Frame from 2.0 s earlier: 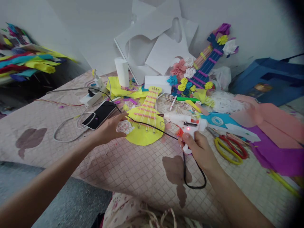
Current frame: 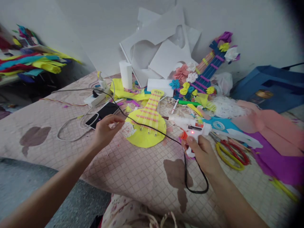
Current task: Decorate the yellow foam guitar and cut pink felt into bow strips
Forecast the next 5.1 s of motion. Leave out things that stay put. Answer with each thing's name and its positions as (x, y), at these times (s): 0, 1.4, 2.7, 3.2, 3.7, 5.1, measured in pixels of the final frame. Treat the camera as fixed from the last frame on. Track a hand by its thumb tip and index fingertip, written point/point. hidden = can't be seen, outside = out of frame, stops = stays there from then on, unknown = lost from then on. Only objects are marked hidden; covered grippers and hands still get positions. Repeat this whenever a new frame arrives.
white hot glue gun: (191, 127) (194, 131) (200, 132) (204, 132) (208, 133) (235, 116)
left hand: (123, 123)/(124, 123) (109, 130)/(110, 128) (132, 110)/(133, 108) unknown
right hand: (187, 137)/(186, 147) (196, 128)/(191, 133) (205, 129)/(198, 131) (209, 130)/(201, 132) (214, 130)/(204, 131) (240, 112)/(228, 115)

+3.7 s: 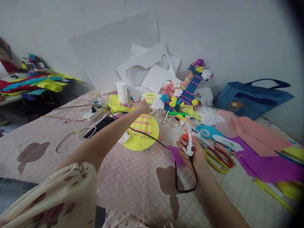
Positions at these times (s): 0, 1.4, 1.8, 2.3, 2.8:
white hot glue gun: (189, 139) (207, 123) (210, 128) (208, 129) (199, 133)
small purple felt square: (177, 156) (177, 156) (178, 156) (176, 143) (169, 136)
right hand: (193, 136)/(186, 137) (210, 120)/(203, 123) (213, 125)/(205, 128) (211, 126)/(204, 130) (199, 128)/(195, 131)

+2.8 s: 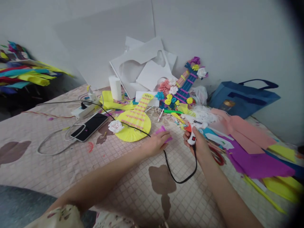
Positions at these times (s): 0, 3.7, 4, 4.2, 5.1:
white paper flower: (115, 127) (124, 99) (131, 80) (129, 84) (139, 117)
white hot glue gun: (192, 132) (151, 135) stops
yellow foam guitar: (135, 120) (143, 98) (140, 95) (135, 101) (128, 112)
small purple felt square: (163, 134) (120, 140) stops
left hand: (167, 144)/(173, 137) (106, 112)/(108, 112) (107, 114)/(98, 105) (114, 112)/(108, 97) (117, 130)/(108, 106)
right hand: (192, 127)/(189, 129) (158, 101)/(161, 102) (155, 101)/(158, 104) (150, 107)/(150, 110) (145, 112)/(144, 113)

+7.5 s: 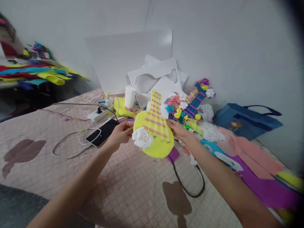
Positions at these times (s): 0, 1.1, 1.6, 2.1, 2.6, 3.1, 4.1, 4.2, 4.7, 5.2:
white paper flower: (143, 138) (139, 143) (172, 139) (195, 143) (184, 151) (199, 156) (199, 160) stops
yellow foam guitar: (155, 129) (141, 115) (165, 118) (176, 123) (177, 126) (186, 130) (184, 134) stops
yellow and red handled scissors: hidden (223, 173) (235, 186) (252, 204) (214, 209) (202, 193) (197, 186) (197, 186) (199, 187) (200, 190)
left hand: (135, 128)/(134, 128) (135, 113)/(139, 112) (157, 117)/(159, 114) (169, 121)/(170, 119) (168, 121)/(168, 119) (174, 126)/(175, 125) (174, 129)/(174, 128) stops
right hand: (166, 123)/(163, 123) (211, 137)/(209, 140) unknown

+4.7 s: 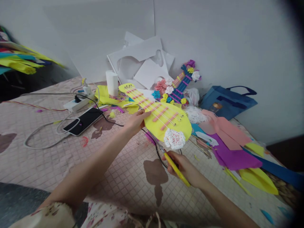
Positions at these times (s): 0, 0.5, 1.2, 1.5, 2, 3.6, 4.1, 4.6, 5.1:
white paper flower: (174, 139) (174, 139) (174, 140) (173, 139) (172, 136) (167, 137) (139, 119) (118, 106) (120, 109)
yellow foam guitar: (162, 117) (163, 117) (162, 117) (162, 116) (160, 115) (157, 116) (141, 104) (129, 95) (132, 97)
yellow and red handled scissors: (170, 160) (170, 162) (169, 161) (167, 165) (173, 165) (169, 171) (198, 163) (201, 160) (201, 154)
right hand: (166, 169)/(167, 166) (165, 167)/(165, 167) (166, 158)/(164, 164) (164, 173)/(164, 169) (173, 171)/(167, 171) (166, 176)/(165, 176) (194, 165)/(193, 163) (198, 161)/(195, 157) (199, 158)/(196, 153)

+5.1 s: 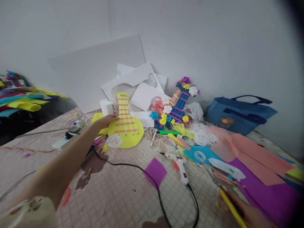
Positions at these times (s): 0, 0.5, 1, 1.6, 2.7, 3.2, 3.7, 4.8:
small purple felt square: (155, 173) (155, 173) (155, 173) (155, 173) (155, 173) (155, 173) (155, 173) (145, 149)
yellow and red handled scissors: (225, 198) (225, 197) (225, 192) (221, 185) (219, 180) (218, 173) (222, 179) (222, 179)
left hand: (122, 120)/(122, 120) (121, 124)/(119, 123) (113, 128)/(107, 127) (119, 145)/(112, 136) (132, 156)/(130, 158) (145, 165)/(146, 163) (146, 172)/(146, 173) (143, 157)/(138, 149)
right hand: (223, 205)/(217, 193) (222, 200)/(217, 189) (222, 191)/(223, 183) (220, 187)/(224, 181) (216, 179)/(222, 174) (217, 170)/(223, 167) (179, 172)/(183, 166) (181, 175)/(184, 168)

